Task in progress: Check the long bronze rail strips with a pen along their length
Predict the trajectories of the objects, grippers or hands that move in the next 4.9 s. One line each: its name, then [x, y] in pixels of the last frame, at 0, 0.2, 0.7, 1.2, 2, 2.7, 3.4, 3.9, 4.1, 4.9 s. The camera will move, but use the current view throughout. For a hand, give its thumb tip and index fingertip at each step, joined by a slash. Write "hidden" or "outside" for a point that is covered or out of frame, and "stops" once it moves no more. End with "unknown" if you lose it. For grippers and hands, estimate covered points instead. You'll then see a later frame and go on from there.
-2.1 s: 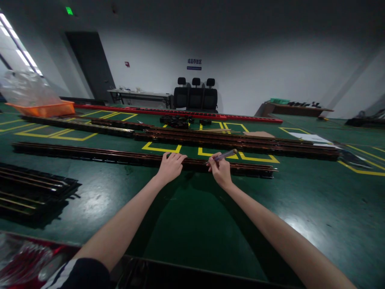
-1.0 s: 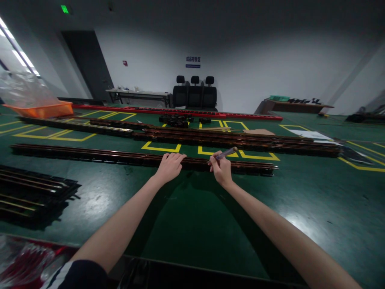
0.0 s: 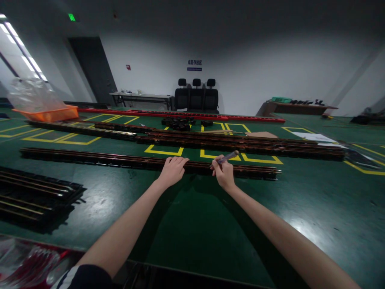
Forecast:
long bronze and black rail strip: [151, 163] [151, 163] [152, 163] [152, 164] [149, 164] [147, 162] [147, 162] [145, 163] [145, 162] [134, 161]
left hand: [183, 166]/[189, 160] [183, 166]/[189, 160] [183, 166]/[189, 160] [183, 166]/[189, 160] [183, 166]/[189, 160] [182, 167]/[188, 160] [185, 166]/[192, 160] [196, 166]/[196, 161] [196, 166]/[198, 161] [186, 165]/[194, 159]

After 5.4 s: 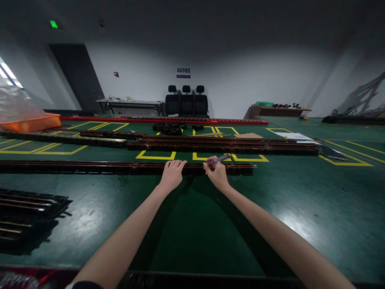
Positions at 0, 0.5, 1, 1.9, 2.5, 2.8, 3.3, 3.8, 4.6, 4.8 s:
long bronze and black rail strip: [125, 168] [125, 167] [125, 168] [125, 168] [125, 168] [124, 168] [120, 168] [116, 167] stops
left hand: [179, 169]/[187, 162] [179, 169]/[187, 162] [179, 170]/[186, 162] [182, 169]/[186, 162] [187, 169]/[187, 162] [192, 169]/[186, 163] [188, 168]/[187, 162] [184, 168]/[189, 162] stops

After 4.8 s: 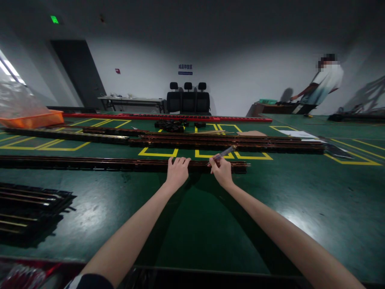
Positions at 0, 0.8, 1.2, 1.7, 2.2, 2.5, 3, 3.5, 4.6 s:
long bronze and black rail strip: [117, 165] [116, 165] [116, 164] [116, 165] [115, 164] [115, 165] [116, 165] [115, 165] [107, 165]
left hand: [186, 166]/[191, 160] [184, 166]/[190, 160] [183, 166]/[189, 160] [185, 166]/[190, 160] [195, 168]/[189, 160] [195, 167]/[190, 161] [194, 166]/[190, 161] [194, 166]/[191, 160] [187, 166]/[191, 159]

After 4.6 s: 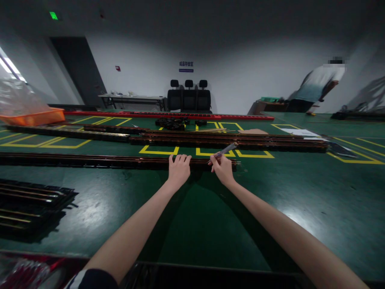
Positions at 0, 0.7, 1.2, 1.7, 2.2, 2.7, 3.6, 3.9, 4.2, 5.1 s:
long bronze and black rail strip: [108, 162] [105, 162] [105, 162] [105, 162] [105, 161] [103, 161] [103, 162] [103, 162] [103, 162] [99, 161]

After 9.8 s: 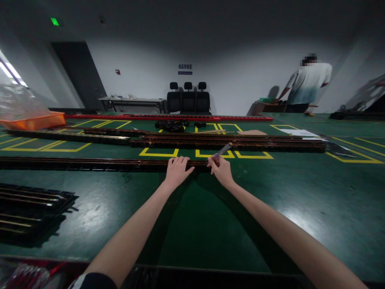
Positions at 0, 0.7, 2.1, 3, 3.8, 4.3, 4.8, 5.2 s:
grey marker pen: [221, 152] [223, 153] [224, 153] [227, 152] [224, 153] [226, 153] [222, 166] [220, 166]
long bronze and black rail strip: [91, 164] [89, 164] [86, 164] [85, 164] [84, 165] [82, 165] stops
left hand: [193, 166]/[190, 160] [190, 165]/[190, 159] [186, 165]/[190, 160] [186, 165]/[189, 160] [186, 165]/[189, 160] [186, 166]/[181, 159] [168, 164]/[162, 157] [164, 165]/[159, 160]

